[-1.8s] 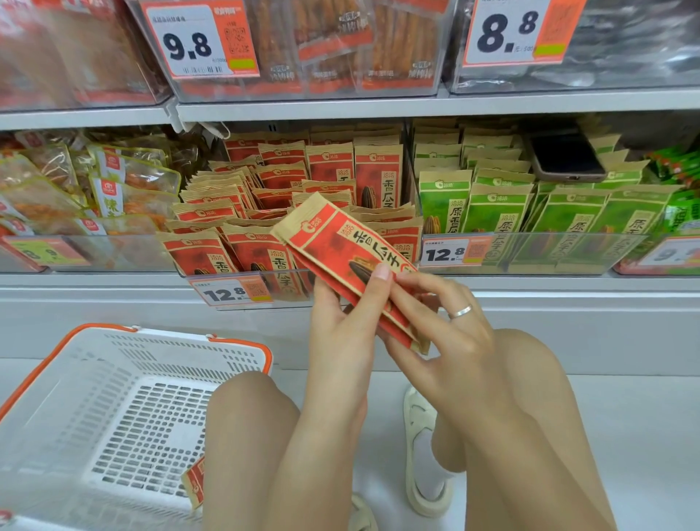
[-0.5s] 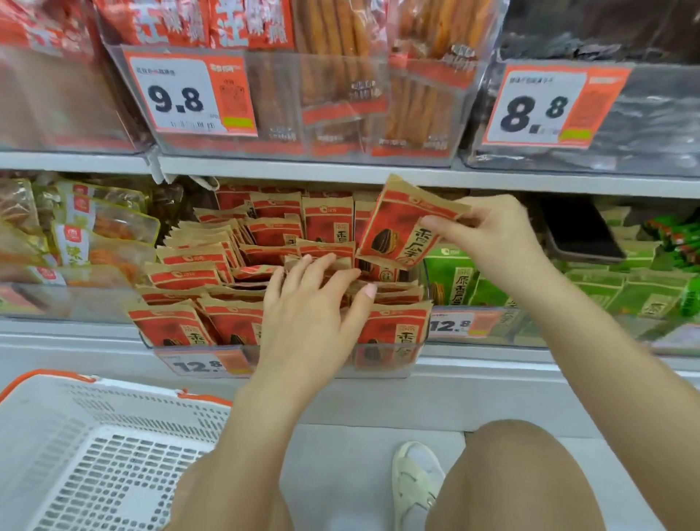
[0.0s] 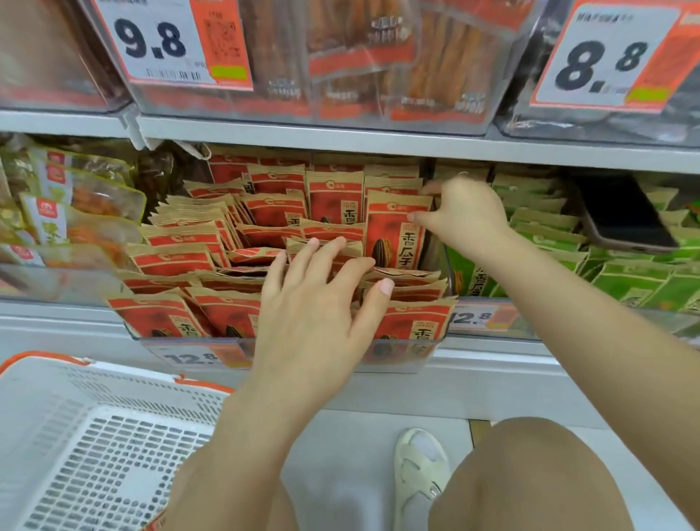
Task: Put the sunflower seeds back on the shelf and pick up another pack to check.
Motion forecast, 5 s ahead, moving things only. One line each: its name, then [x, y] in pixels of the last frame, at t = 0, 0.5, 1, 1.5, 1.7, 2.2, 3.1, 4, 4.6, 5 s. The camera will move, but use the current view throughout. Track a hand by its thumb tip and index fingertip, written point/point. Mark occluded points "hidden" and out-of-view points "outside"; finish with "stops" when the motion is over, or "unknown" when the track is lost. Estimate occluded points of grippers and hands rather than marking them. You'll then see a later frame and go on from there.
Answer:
red sunflower seed pack: hidden [401, 266] [405, 257] [509, 213] [470, 374] [452, 455] [451, 470] [443, 471] [427, 501] outside
left hand: [382, 279]/[373, 258] [381, 277]/[373, 256] [385, 273]/[378, 270] [406, 268]/[361, 193] [437, 348]/[426, 297] [434, 446]/[425, 378] [411, 472]/[412, 409] [391, 465]/[406, 409] [430, 488]/[426, 405] [435, 498]/[425, 410]
right hand: [406, 206]/[418, 182] [399, 208]/[421, 174] [419, 231]/[415, 226] [565, 121]/[579, 99] [523, 217]/[538, 212] [472, 391]/[441, 358] [507, 464]/[456, 429] [491, 478]/[453, 413] [459, 453]/[446, 432] [448, 380]/[438, 401]

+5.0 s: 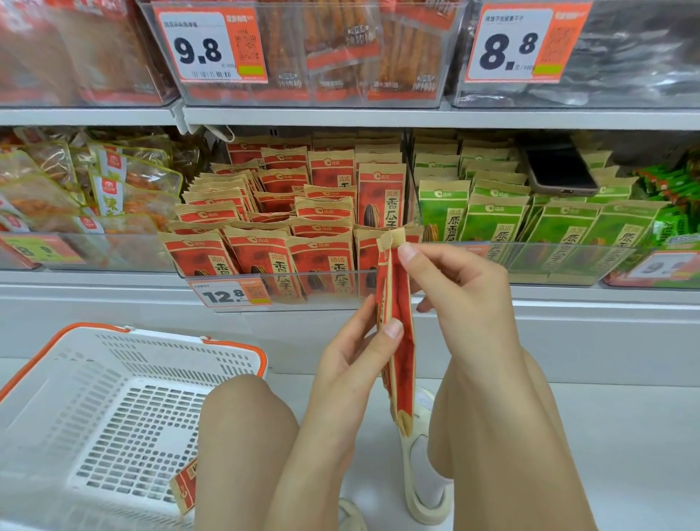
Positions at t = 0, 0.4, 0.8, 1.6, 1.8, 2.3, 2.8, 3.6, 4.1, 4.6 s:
red sunflower seed pack: [397, 328] [406, 327] [334, 266] [343, 269] [346, 273] [351, 275] [376, 282] [396, 297] [401, 280] [451, 272]
left hand: [398, 331]/[396, 294] [421, 351]/[388, 286] [361, 282]/[312, 243] [371, 287]/[294, 248] [379, 289]/[305, 249] [398, 293]/[322, 250] [400, 316]/[383, 285] [397, 333]/[388, 281] [407, 317]/[400, 270] [410, 333]/[416, 335]
right hand: [400, 247]/[391, 251] [410, 241]/[396, 245] [406, 302]/[396, 307] [415, 312]/[404, 335] [417, 313]/[407, 336] [386, 333]/[392, 306] [413, 326]/[404, 309] [409, 254]/[419, 222] [380, 290]/[410, 237] [449, 260]/[449, 241]

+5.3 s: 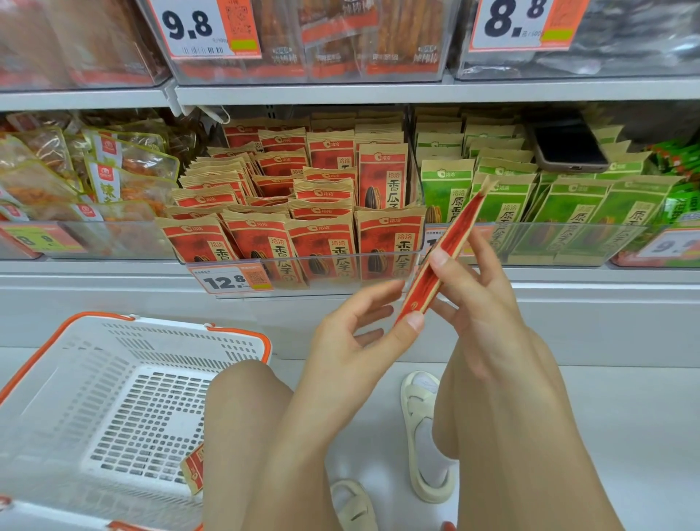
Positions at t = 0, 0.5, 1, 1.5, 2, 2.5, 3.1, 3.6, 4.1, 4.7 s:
red sunflower seed pack: [443, 257] [402, 268] [421, 229] [414, 109] [382, 177] [376, 165] hidden hidden [380, 172] [380, 172]
red sunflower seed pack: hidden hidden hidden hidden hidden [382, 196] [386, 171] [394, 156] [392, 281] [384, 256]
left hand: [426, 319]/[414, 281] [420, 326]/[386, 285] [376, 255]/[398, 243] [375, 207]/[363, 166] [367, 225]/[355, 182] [364, 230]/[351, 187] [351, 202]/[338, 161] [363, 158]/[346, 132] [368, 256]/[377, 249] [430, 293]/[361, 227]
right hand: [432, 257]/[450, 218] [425, 267]/[404, 242] [463, 228]/[463, 210] [455, 107]/[456, 87] [387, 167]/[396, 158] [383, 160]/[397, 136] [402, 139]/[402, 142] [434, 63]/[439, 32] [419, 225]/[393, 237] [412, 218]/[391, 213]

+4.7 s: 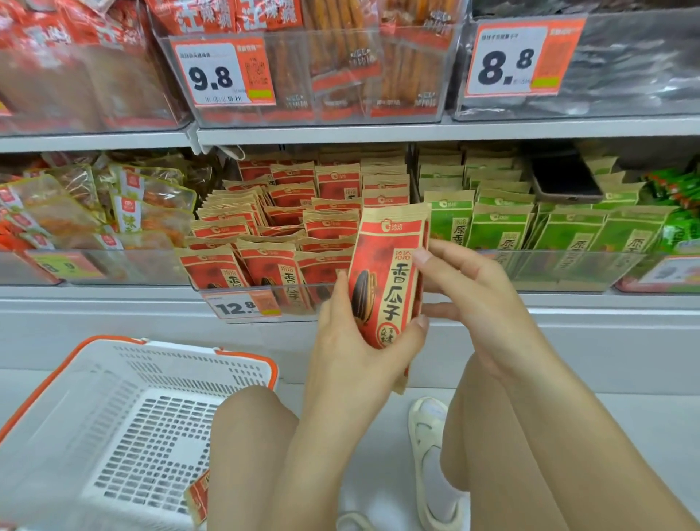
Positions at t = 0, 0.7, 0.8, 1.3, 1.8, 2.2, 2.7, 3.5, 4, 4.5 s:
red sunflower seed pack: [388, 287] [395, 310] [398, 311] [353, 262] [323, 257] [324, 259] [358, 252] [385, 309] [399, 307] [339, 277]
left hand: [432, 322]/[366, 258] [412, 349]/[403, 287] [415, 348]/[404, 286] [384, 292]/[364, 261] [346, 282]/[337, 259] [356, 279]/[342, 262] [336, 275]/[360, 262] [398, 322]/[371, 295] [416, 341]/[378, 297] [361, 292]/[326, 281]
right hand: [414, 251]/[394, 246] [412, 232]/[402, 231] [413, 231]/[402, 230] [403, 282]/[385, 280] [387, 321]/[373, 332] [387, 308]/[375, 318] [419, 299]/[413, 291] [388, 245]/[388, 247] [406, 238]/[399, 243] [373, 338]/[382, 337]

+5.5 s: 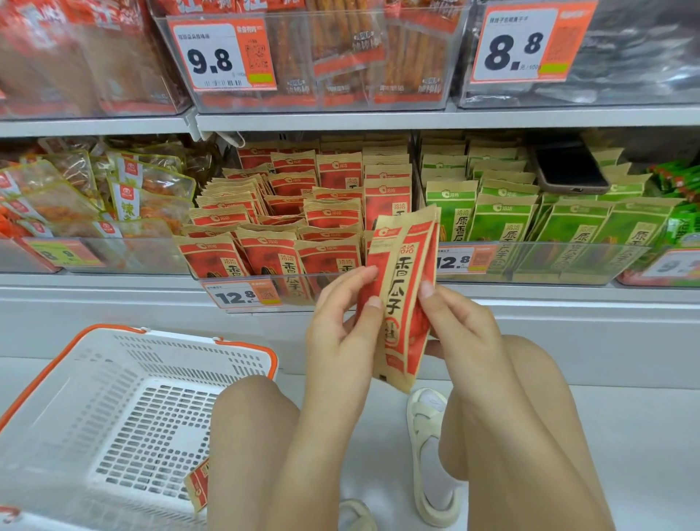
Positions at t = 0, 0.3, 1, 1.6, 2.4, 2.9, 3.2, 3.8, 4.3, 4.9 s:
red sunflower seed pack: [401, 298] [402, 274] [413, 287] [438, 119] [390, 219] [389, 212] stops
red sunflower seed pack: hidden hidden hidden hidden hidden hidden [397, 230] [392, 224] [457, 122] [407, 315]
left hand: [381, 292]/[383, 266] [420, 313]/[398, 261] [387, 278]/[411, 258] [386, 237]/[385, 223] [368, 238]/[377, 248] [366, 242]/[386, 222] [364, 251]/[380, 244] [364, 250]/[380, 243] [353, 201]/[359, 176] [385, 306]/[384, 291]
right hand: [419, 283]/[387, 291] [431, 277]/[395, 273] [441, 242]/[429, 236] [482, 101]/[473, 95] [393, 199]/[400, 191] [393, 193]/[402, 172] [384, 206]/[386, 203] [396, 210]/[394, 205] [483, 40]/[491, 38] [421, 280]/[402, 283]

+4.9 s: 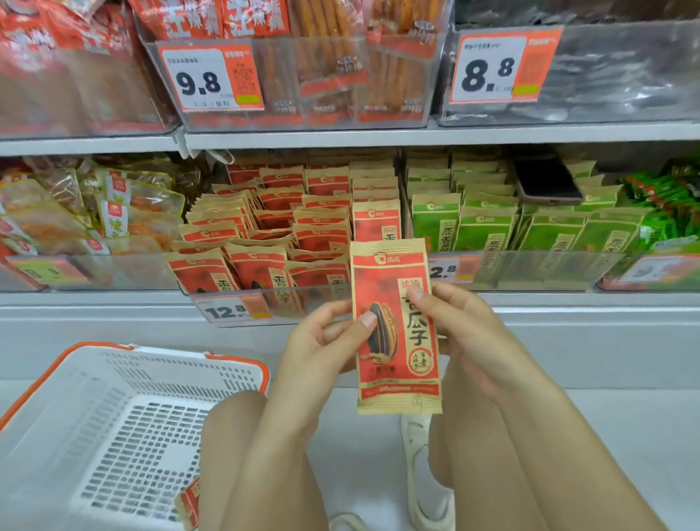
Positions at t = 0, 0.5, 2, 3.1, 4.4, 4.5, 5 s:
red sunflower seed pack: [395, 326] [401, 343] [376, 355] [359, 335] [399, 352] [401, 352] [399, 366]
left hand: [373, 319]/[372, 303] [392, 360]/[387, 347] [392, 355]/[387, 336] [368, 342]/[359, 323] [354, 341]/[395, 341] [368, 342]/[390, 341] [376, 355]/[379, 334]
right hand: [407, 292]/[389, 295] [409, 369]/[400, 346] [380, 387]/[377, 344] [387, 330]/[380, 335] [417, 356]/[402, 344] [419, 358]/[407, 342] [409, 355]/[405, 337]

